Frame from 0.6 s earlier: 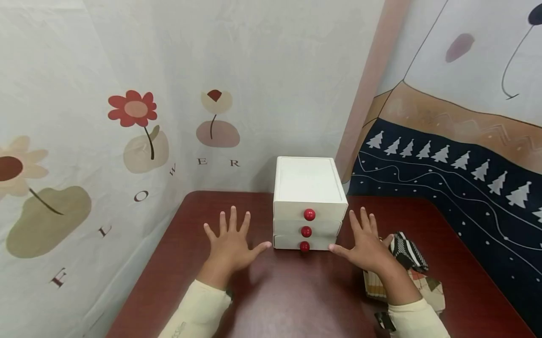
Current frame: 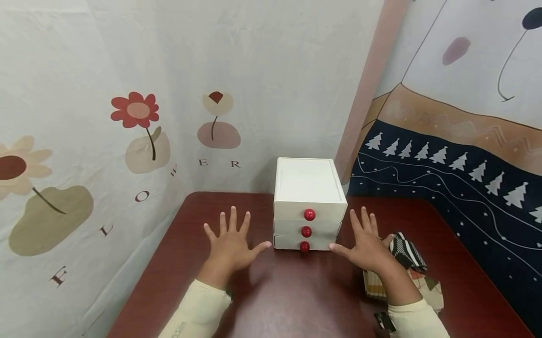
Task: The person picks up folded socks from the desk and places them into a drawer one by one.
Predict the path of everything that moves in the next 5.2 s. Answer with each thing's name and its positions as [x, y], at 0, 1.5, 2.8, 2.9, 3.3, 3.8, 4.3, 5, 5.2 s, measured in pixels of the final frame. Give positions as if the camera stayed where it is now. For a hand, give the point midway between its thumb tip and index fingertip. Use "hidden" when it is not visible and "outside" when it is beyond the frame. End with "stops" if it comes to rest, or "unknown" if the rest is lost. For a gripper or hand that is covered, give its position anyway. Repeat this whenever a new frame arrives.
white drawer with red knob: [310, 212] [310, 212] [312, 231] [312, 233] stops
right hand: [334, 228] [312, 218] [304, 241] [304, 243] [305, 250] [305, 251] [308, 261] [345, 280] [360, 281]

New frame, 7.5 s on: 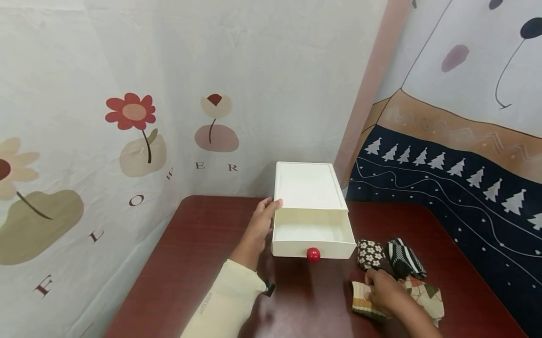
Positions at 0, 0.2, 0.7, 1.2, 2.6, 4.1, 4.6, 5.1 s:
folded cream, mustard and maroon socks: [365, 297] [364, 297] [363, 297] [360, 295] [338, 295] [300, 214] [291, 217] [288, 220]
right hand: [358, 292] [358, 291] [355, 291] [348, 290] [324, 293] [296, 217] [286, 227] [282, 230]

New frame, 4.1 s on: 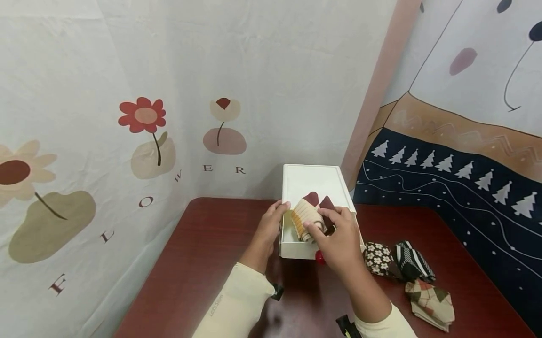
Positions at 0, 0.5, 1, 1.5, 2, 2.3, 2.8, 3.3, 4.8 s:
folded cream, mustard and maroon socks: [308, 216] [300, 219] [296, 222] [297, 223] [297, 224] [297, 225] [295, 225] [295, 225] [302, 228]
right hand: [304, 219] [294, 229] [291, 231] [289, 237] [293, 232] [294, 229] [287, 228] [290, 230] [410, 269]

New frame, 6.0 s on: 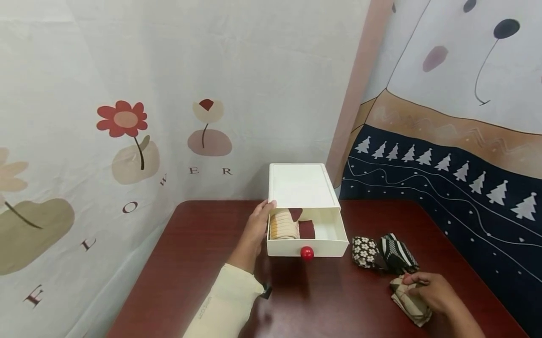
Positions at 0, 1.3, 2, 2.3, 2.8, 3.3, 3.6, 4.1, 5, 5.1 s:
folded beige argyle socks: [412, 299] [387, 265] [361, 220] [342, 212] [320, 219] [313, 222] [314, 225] [312, 227] stops
right hand: [399, 290] [381, 256] [363, 211] [347, 206] [320, 215] [310, 221] [311, 224] [308, 228] [305, 229] [305, 230]

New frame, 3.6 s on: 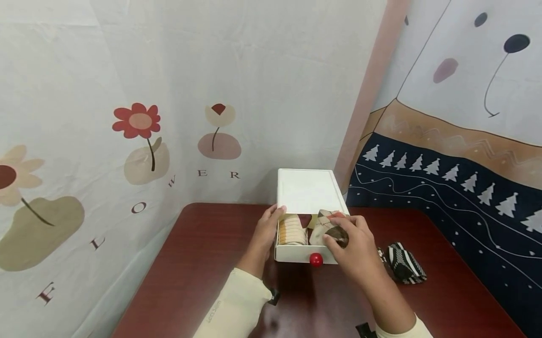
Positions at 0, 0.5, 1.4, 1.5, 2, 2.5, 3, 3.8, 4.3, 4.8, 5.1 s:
white drawer with red knob: [316, 247] [316, 247] [316, 247] [316, 247] [316, 247] [316, 247] [316, 247] [316, 241] [314, 234] [313, 228] [313, 226]
right hand: [320, 229] [318, 233] [314, 234] [314, 235] [312, 236] [315, 253] [309, 263] [308, 253] [306, 243] [306, 235] [306, 231]

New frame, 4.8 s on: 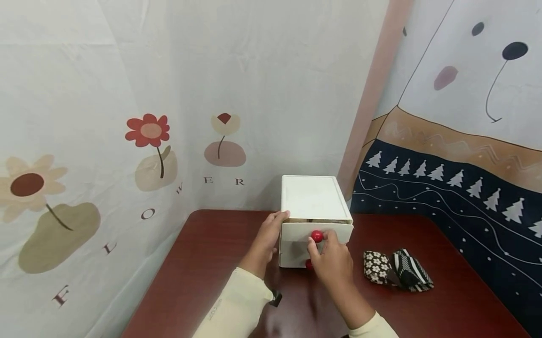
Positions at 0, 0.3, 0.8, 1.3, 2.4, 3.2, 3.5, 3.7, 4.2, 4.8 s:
white drawer with red knob: [307, 249] [307, 249] [307, 249] [307, 249] [315, 248] [317, 256] [316, 259] [317, 261] [317, 265] [318, 268]
right hand: [309, 239] [309, 236] [309, 234] [309, 239] [306, 258] [308, 271] [308, 275] [309, 279] [310, 286] [312, 290]

